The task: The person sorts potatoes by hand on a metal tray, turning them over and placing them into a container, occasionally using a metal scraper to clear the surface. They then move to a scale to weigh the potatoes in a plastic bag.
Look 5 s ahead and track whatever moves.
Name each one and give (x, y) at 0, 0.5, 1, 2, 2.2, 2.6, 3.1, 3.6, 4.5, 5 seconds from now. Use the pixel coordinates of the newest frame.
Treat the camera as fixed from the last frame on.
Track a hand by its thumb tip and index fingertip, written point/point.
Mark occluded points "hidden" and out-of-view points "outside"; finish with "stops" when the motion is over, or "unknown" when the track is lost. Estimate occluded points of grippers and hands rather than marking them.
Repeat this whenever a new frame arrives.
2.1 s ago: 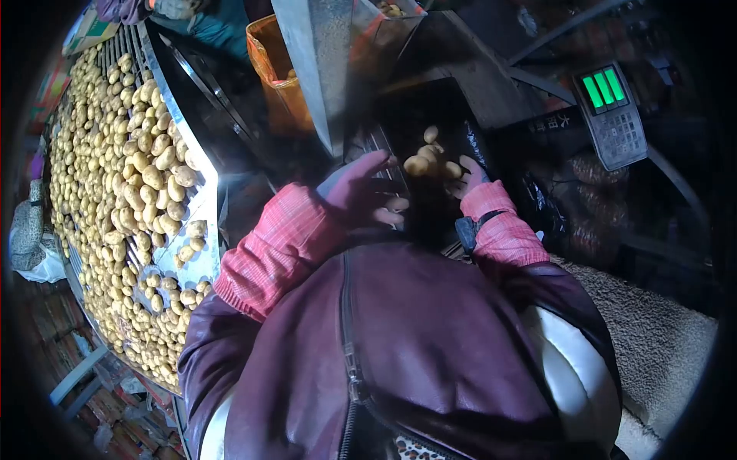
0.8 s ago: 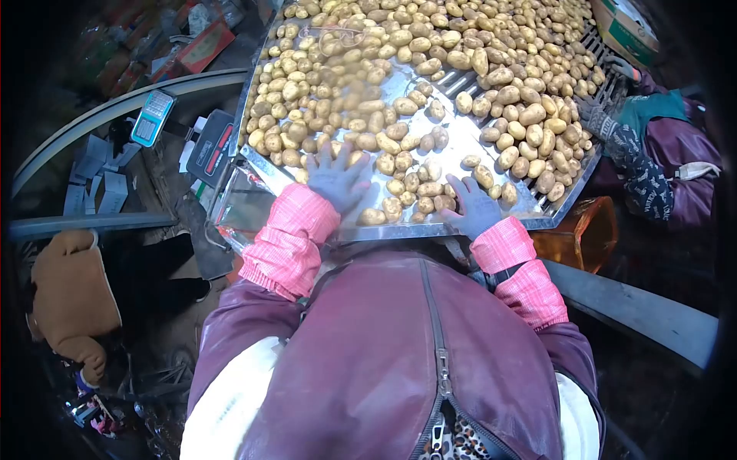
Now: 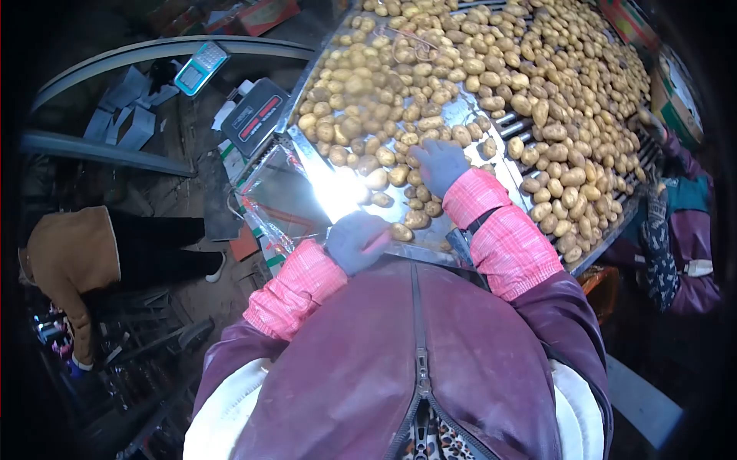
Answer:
left hand: (388, 234)/(387, 226) (393, 146)/(364, 120) (376, 96)/(354, 73) (405, 187)/(398, 164) (366, 158)/(378, 158) (381, 187)/(386, 181) (391, 210)/(393, 195) (388, 205)/(392, 193) (414, 192)/(433, 175) (389, 192)/(395, 179)
right hand: (425, 167)/(416, 152) (451, 193)/(448, 166) (437, 128)/(432, 103) (369, 78)/(366, 73) (380, 97)/(378, 83) (423, 78)/(423, 68) (429, 28)/(423, 18) (414, 157)/(411, 139) (438, 133)/(445, 129) (498, 194)/(494, 190)

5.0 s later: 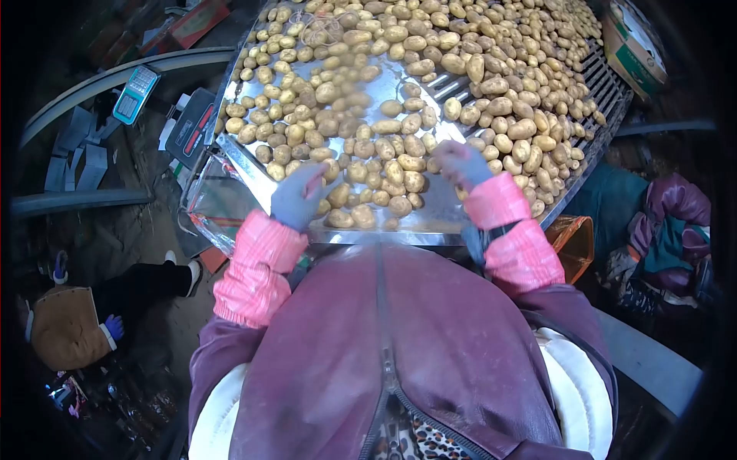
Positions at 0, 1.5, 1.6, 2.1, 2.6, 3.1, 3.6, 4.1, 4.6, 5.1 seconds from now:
flat metal scraper bar: (250, 174) (250, 174) (250, 174) (250, 174) (250, 174) (250, 174) (250, 174) (250, 174) (262, 179) (252, 195)
handful of yellow potatoes: hidden (456, 174) (479, 209) (516, 286) (501, 281) (496, 271) (506, 361) hidden hidden hidden
pair of yellow potatoes: hidden hidden hidden (380, 157) (451, 283) (446, 274) hidden hidden hidden hidden
left hand: (318, 181)/(323, 166) (336, 202)/(338, 188) (363, 187)/(359, 170) (391, 163)/(382, 147) (470, 257)/(471, 277) (459, 257)/(462, 270) (447, 267)/(444, 261) (406, 241)/(408, 229) (276, 210)/(286, 190) (251, 215)/(253, 204)
right hand: (436, 161)/(433, 157) (475, 156)/(452, 157) (507, 195)/(475, 187) (539, 280)/(522, 275) (521, 272)/(505, 272) (515, 263)/(498, 253) (524, 359)/(515, 348) (512, 297)/(517, 285) (408, 228)/(403, 180) (378, 215)/(373, 165)

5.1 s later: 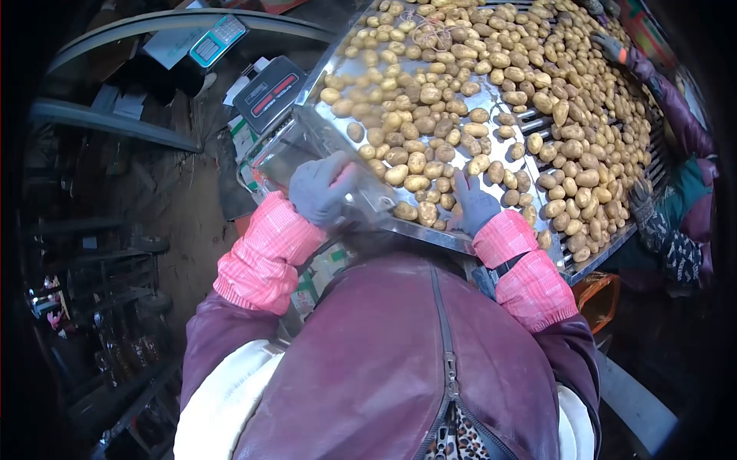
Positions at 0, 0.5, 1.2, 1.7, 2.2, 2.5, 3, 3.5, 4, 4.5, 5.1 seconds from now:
flat metal scraper bar: (343, 164) (469, 185) (548, 228) (546, 232) (542, 226) (546, 229) (583, 273) (575, 241) (524, 242) (508, 241) (508, 240)
left hand: (346, 181)/(356, 170) (454, 231)/(469, 226) (285, 115)/(287, 120) (291, 116)/(291, 123) (408, 152)/(410, 120) (441, 200)/(457, 169) (533, 235)/(544, 223) (494, 212)/(499, 205) (448, 223)/(450, 211) (424, 169)/(426, 141) (460, 147)/(460, 133)
right hand: (451, 221)/(459, 173) (479, 184)/(468, 172) (536, 240)/(543, 250) (537, 246)/(550, 234) (531, 241)/(542, 237) (532, 237)/(543, 231) (568, 281)/(571, 287) (565, 276)/(570, 255) (542, 262)/(540, 235) (510, 243)/(514, 224) (515, 238)/(519, 225)

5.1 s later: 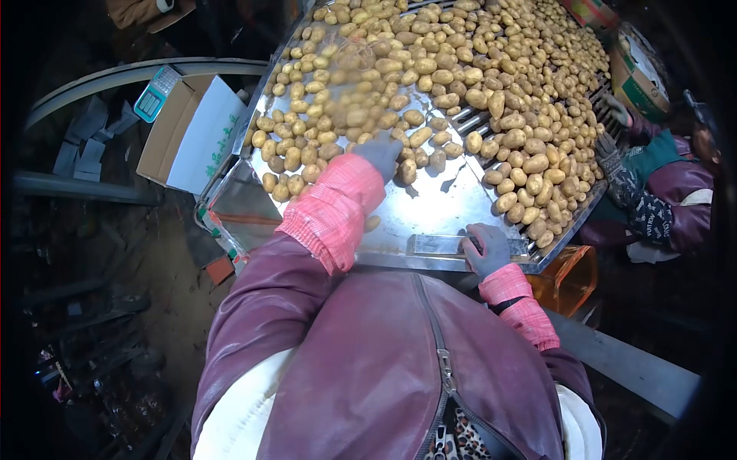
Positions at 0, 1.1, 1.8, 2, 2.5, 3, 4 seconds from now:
handful of yellow potatoes: hidden (303, 232) (296, 238) (280, 255) (300, 274) (280, 268) (335, 250)
left hand: (396, 165)/(394, 151) (290, 215)/(302, 202) (284, 219)/(302, 207) (263, 236)/(282, 225) (296, 250)/(309, 244) (267, 246)/(275, 238) (336, 223)/(341, 218)
right hand: (468, 242)/(470, 229) (370, 148)/(348, 134) (342, 179)/(326, 157) (366, 211)/(343, 206) (379, 166)/(370, 171) (383, 206)/(376, 198) (493, 249)/(474, 259)

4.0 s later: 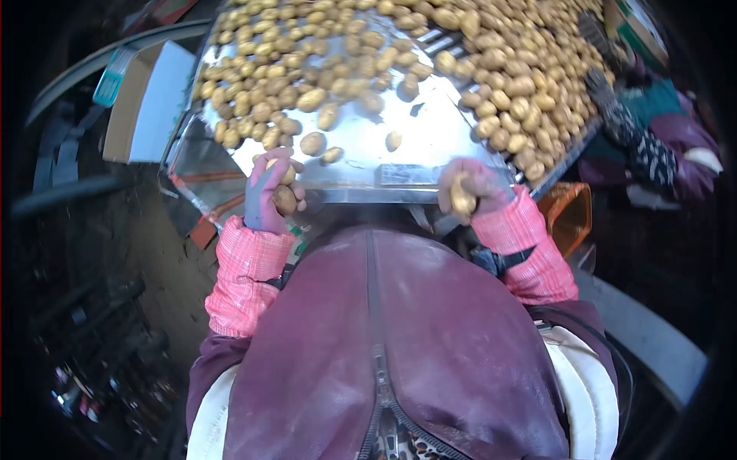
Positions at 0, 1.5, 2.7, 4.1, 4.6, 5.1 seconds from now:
handful of yellow potatoes: (283, 190) (287, 138) (307, 141) (319, 142) (317, 149) (322, 149)
small handful of potatoes: hidden hidden (425, 66) hidden (441, 147) (458, 143)
left hand: (280, 158)/(288, 153) (257, 114)/(295, 102) (284, 103)/(332, 108) (297, 100)/(347, 112) (304, 112)/(346, 126) (307, 115)/(348, 127)
right hand: (470, 174)/(448, 187) (332, 89)/(323, 70) (430, 70)/(420, 51) (434, 127)/(434, 109) (440, 155)/(435, 141) (448, 161)/(458, 138)

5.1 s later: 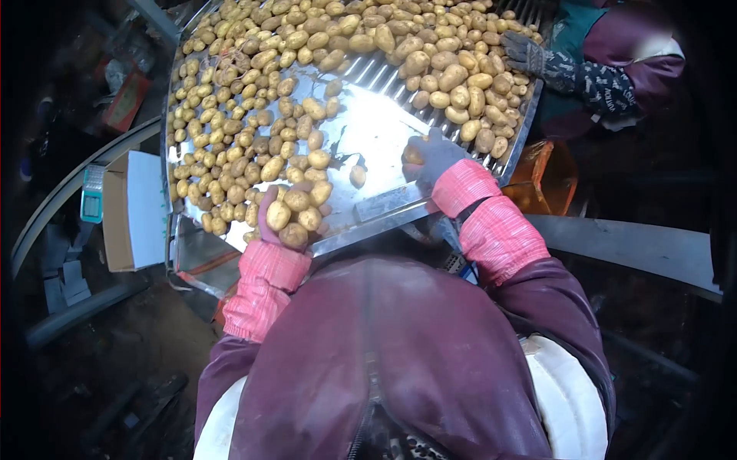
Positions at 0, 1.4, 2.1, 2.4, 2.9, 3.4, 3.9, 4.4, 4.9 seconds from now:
small handful of potatoes: (413, 156) (509, 320) hidden hidden hidden hidden hidden hidden hidden
handful of large yellow potatoes: hidden hidden hidden hidden (351, 191) (351, 193) (317, 196) (336, 203) (333, 201)
pale yellow potato: hidden hidden hidden hidden hidden hidden hidden (412, 157) (378, 158)
left hand: (272, 188)/(311, 184) (541, 290)/(535, 296) (403, 218)/(406, 212) (360, 181)/(373, 185) (343, 172)/(357, 171) (344, 163)/(363, 162) (287, 165)/(327, 152) (317, 166)/(347, 164) (311, 164)/(345, 164)
right hand: (410, 177)/(413, 151) (519, 327)/(521, 322) (462, 145)/(469, 126) (454, 146)/(460, 132) (451, 116)/(450, 97) (388, 144)/(383, 116) (388, 166)/(377, 136) (417, 166)/(426, 158) (371, 165)/(365, 145)

